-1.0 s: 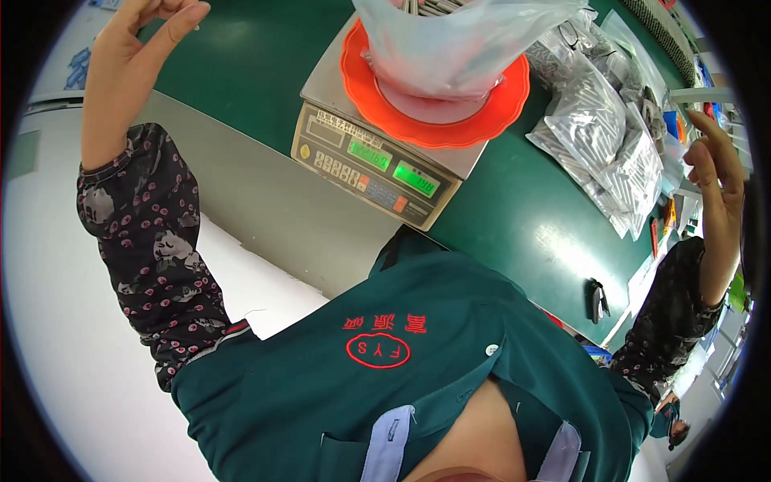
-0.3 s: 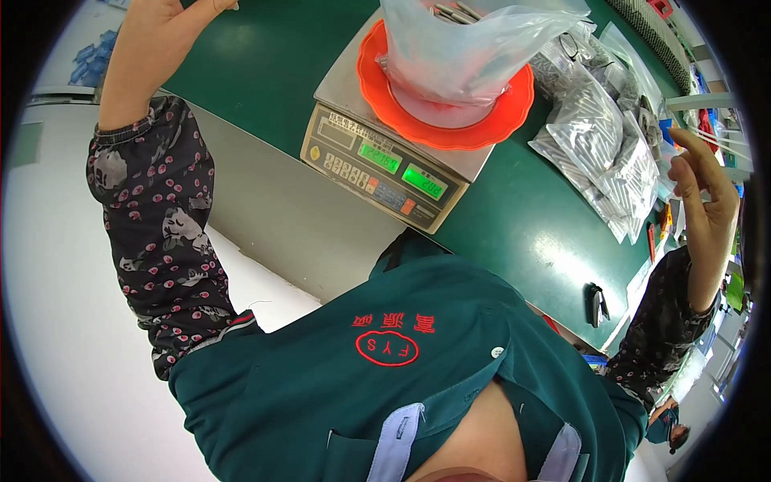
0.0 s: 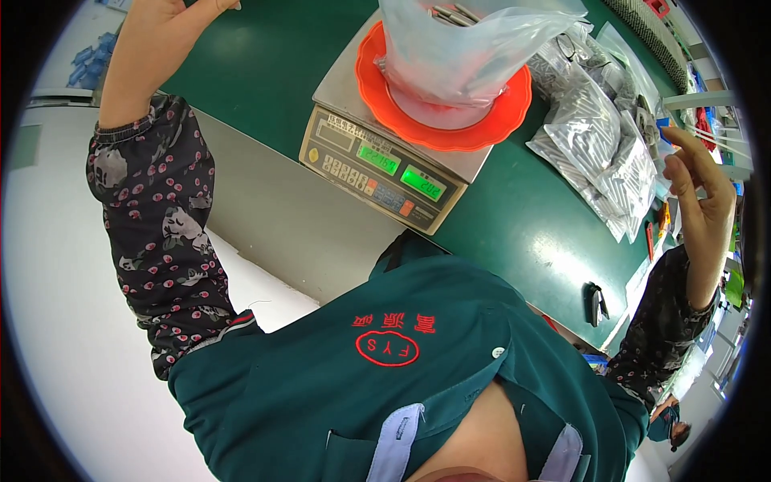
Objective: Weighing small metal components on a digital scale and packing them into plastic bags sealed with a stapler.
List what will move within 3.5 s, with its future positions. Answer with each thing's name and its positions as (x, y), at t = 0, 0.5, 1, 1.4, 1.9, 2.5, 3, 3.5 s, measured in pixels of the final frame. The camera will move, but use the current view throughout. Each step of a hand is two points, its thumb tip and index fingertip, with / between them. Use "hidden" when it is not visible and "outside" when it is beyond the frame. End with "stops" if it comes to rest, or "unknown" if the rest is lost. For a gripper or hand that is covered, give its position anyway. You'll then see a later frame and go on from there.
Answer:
translucent plastic bag of metal rods: (452, 57) (461, 30) (458, 29) (442, 31) (451, 22) (451, 22) (451, 22) (454, 16)
small metal rods: hidden hidden hidden hidden (655, 265) (649, 322) hidden hidden
left hand: outside outside outside (354, 6)/outside outside (230, 68)/(211, 30) (260, 78)/(257, 25) (356, 18)/outside
right hand: (667, 161)/(666, 134) (595, 13)/outside (461, 8)/(455, 6) (425, 26)/(425, 3) (664, 270)/(660, 270) (645, 325)/(648, 324) (668, 291)/(668, 286) (567, 72)/(547, 5)

